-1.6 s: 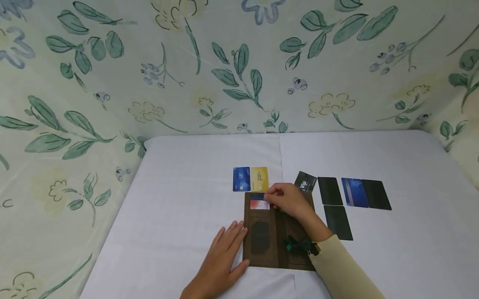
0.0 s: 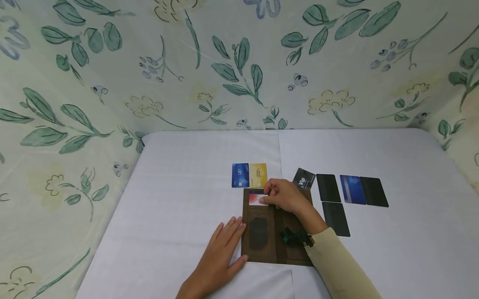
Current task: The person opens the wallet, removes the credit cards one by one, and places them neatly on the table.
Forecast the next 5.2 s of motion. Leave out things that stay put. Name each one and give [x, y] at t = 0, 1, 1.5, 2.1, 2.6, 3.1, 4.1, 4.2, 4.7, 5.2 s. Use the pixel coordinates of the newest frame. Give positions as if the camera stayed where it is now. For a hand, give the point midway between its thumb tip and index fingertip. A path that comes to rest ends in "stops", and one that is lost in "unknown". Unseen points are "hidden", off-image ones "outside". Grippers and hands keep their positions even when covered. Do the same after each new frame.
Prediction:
white card with red circle: [258, 200] [258, 199] [258, 198] [259, 197] [259, 196] [259, 194] [261, 192] [261, 191] [263, 187] [264, 187]
right hand: [266, 198] [266, 197] [266, 196] [268, 191] [270, 187] [274, 186] [277, 185] [278, 184] [280, 181] [279, 179]

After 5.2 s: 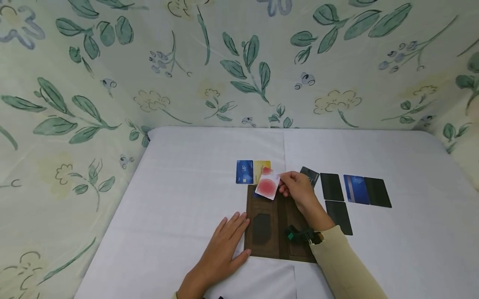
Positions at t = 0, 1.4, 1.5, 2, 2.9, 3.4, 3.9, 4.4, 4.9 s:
white card with red circle: [268, 184] [230, 171] stops
right hand: [284, 177] [242, 160] [241, 161] [240, 161] [245, 161] [260, 169] [272, 183] [275, 187] [274, 188]

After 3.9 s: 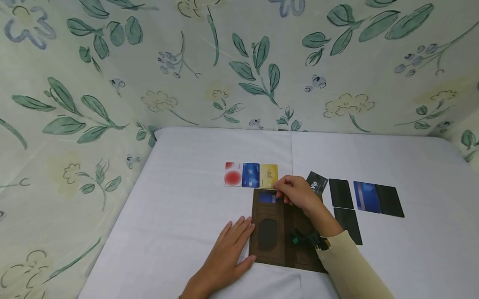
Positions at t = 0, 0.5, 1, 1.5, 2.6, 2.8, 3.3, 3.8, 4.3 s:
right hand: [279, 188] [282, 192] [281, 193] stops

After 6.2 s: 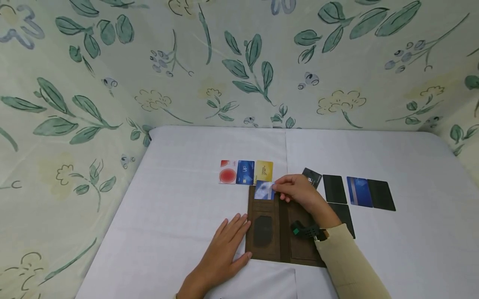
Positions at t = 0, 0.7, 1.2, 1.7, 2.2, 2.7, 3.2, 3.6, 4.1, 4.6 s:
blue card with magnetic stripe: [265, 190] [275, 174] [280, 167] [286, 172] [287, 169] [286, 172] stops
right hand: [277, 187] [290, 168] [296, 157] [299, 162] [297, 159] [296, 160] [295, 161] [294, 162] [279, 182] [273, 194]

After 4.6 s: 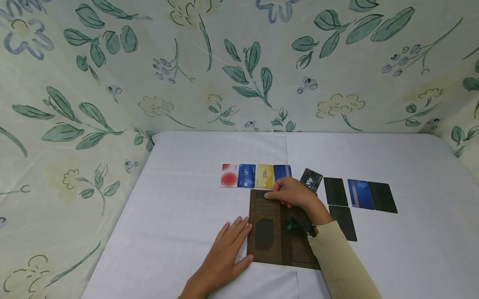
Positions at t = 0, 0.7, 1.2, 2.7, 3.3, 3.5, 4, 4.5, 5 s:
plain black card: [263, 195] [265, 194] [265, 193] [265, 190] [266, 189] [266, 188] [268, 181] [252, 178] [230, 194]
right hand: [274, 197] [274, 195] [274, 192] [275, 189] [276, 188] [277, 187] [278, 177] [264, 178] [243, 190]

